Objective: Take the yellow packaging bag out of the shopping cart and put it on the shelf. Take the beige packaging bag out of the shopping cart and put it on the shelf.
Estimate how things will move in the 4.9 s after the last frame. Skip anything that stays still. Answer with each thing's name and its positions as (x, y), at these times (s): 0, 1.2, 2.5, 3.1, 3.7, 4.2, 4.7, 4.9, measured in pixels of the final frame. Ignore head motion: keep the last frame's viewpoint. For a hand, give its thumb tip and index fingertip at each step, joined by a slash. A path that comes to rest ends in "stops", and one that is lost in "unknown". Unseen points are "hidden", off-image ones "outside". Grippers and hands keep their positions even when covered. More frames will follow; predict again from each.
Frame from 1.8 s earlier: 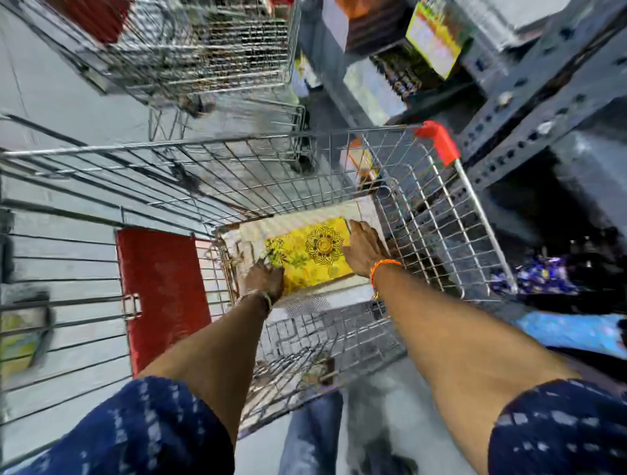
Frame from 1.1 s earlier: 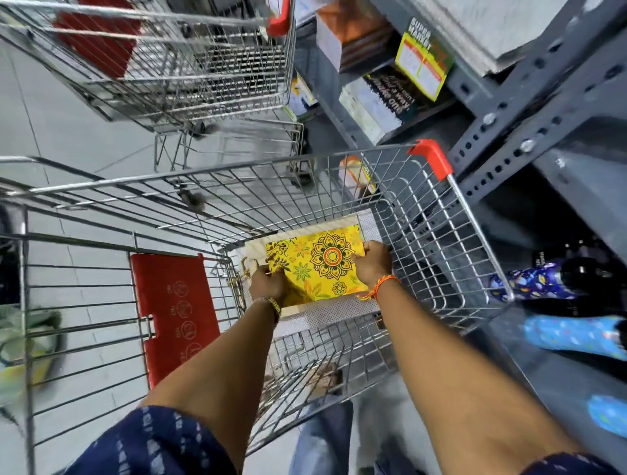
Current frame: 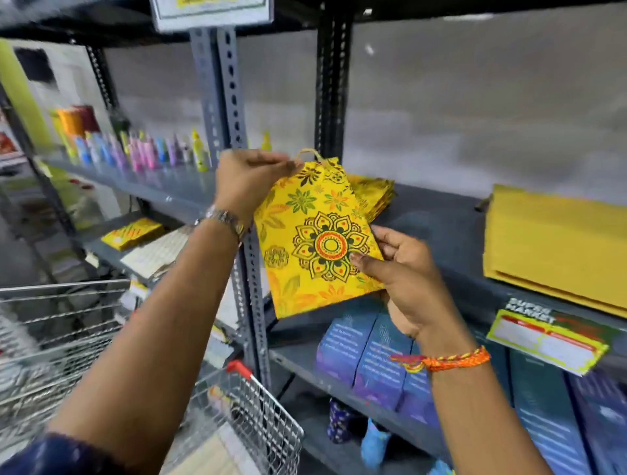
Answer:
yellow floral paper bag: (316, 238) (342, 191) hidden hidden hidden (335, 193) stops
beige patterned paper bag: (208, 458) (208, 458) (208, 458) outside outside (187, 332) (421, 207) (546, 199)
left hand: (303, 164)/(289, 164) (312, 190)/(312, 188) outside unknown
right hand: (349, 262)/(355, 231) (351, 206)/(369, 210) (194, 442)/(189, 425) outside/(182, 452) (195, 444)/(187, 433) (252, 313)/(250, 303) (538, 202)/(533, 195) outside

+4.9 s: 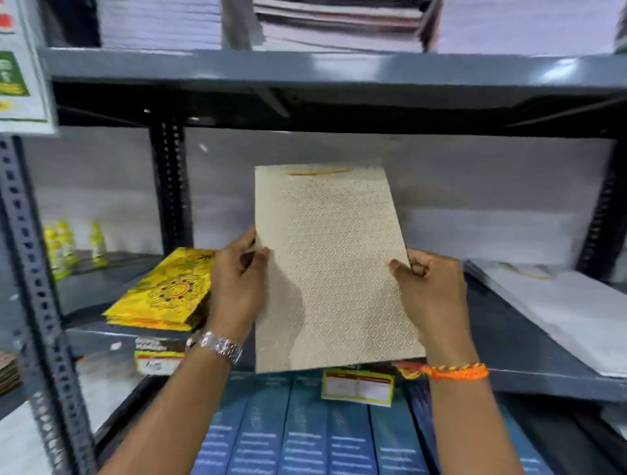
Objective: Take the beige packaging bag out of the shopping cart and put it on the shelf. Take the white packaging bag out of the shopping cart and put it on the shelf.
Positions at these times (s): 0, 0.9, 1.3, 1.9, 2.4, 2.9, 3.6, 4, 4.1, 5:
beige patterned paper bag: (333, 269) (370, 288) (371, 292) stops
left hand: (271, 252)/(281, 234) (337, 277)/(330, 276) (322, 277)/(309, 265) outside outside outside outside outside outside outside
right hand: (394, 262)/(385, 259) (408, 294)/(433, 295) (400, 282)/(426, 288) (89, 395)/(101, 353) outside outside outside outside outside (176, 418)/(179, 385)

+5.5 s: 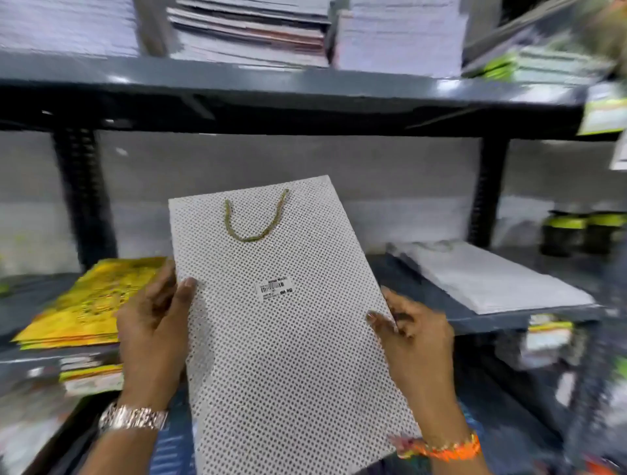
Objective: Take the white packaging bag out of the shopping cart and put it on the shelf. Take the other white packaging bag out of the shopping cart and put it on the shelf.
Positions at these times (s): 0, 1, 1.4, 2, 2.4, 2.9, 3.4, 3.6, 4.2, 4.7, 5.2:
white dotted paper bag: (284, 323) (486, 267) (482, 271) (483, 272) (518, 270) hidden hidden hidden hidden hidden hidden
left hand: (191, 284)/(189, 259) (439, 262)/(431, 263) (444, 269)/(430, 271) (445, 256)/(425, 254) (361, 236)/(330, 205) (35, 436)/outside outside outside outside outside outside
right hand: (368, 317)/(365, 287) (521, 254)/(534, 250) (520, 268)/(524, 265) (613, 295)/(601, 288) (396, 226)/(395, 219) (152, 337)/(151, 306) outside outside outside outside outside

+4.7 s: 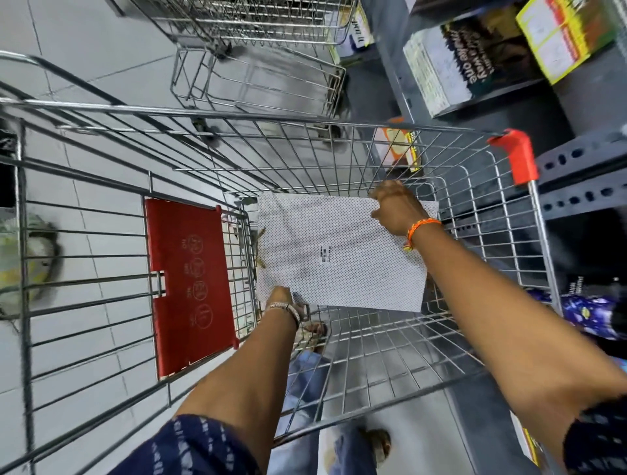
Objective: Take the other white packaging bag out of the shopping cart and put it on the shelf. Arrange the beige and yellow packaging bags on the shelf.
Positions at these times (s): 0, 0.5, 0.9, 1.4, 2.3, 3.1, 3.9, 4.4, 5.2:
white dotted paper bag: (338, 252) (361, 226) outside hidden hidden hidden hidden hidden hidden
left hand: (286, 292)/(291, 293) (289, 274)/(292, 274) (402, 162)/(437, 168) unknown
right hand: (375, 211)/(375, 195) (480, 201)/(451, 185) unknown

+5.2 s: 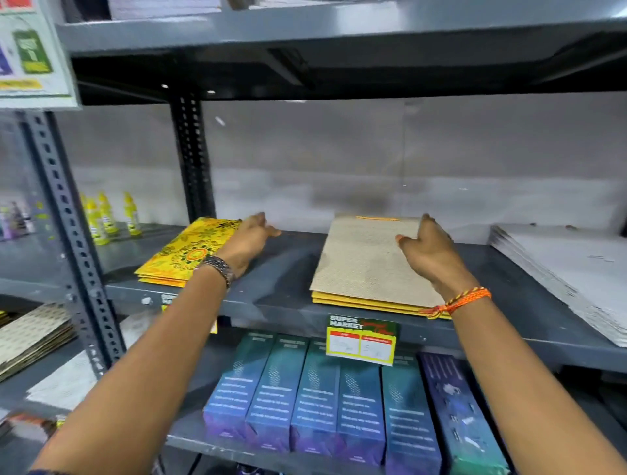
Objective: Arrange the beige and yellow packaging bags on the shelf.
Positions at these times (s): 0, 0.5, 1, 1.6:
yellow floral paper bag: (194, 249) (205, 252) (209, 251) (218, 253)
left hand: (270, 231)/(256, 217) (174, 229)/(173, 215) (184, 252)/(183, 225) (179, 292)/(193, 247)
right hand: (389, 234)/(412, 217) (212, 241)/(235, 221) (215, 228)/(237, 227) (224, 230)/(237, 239)

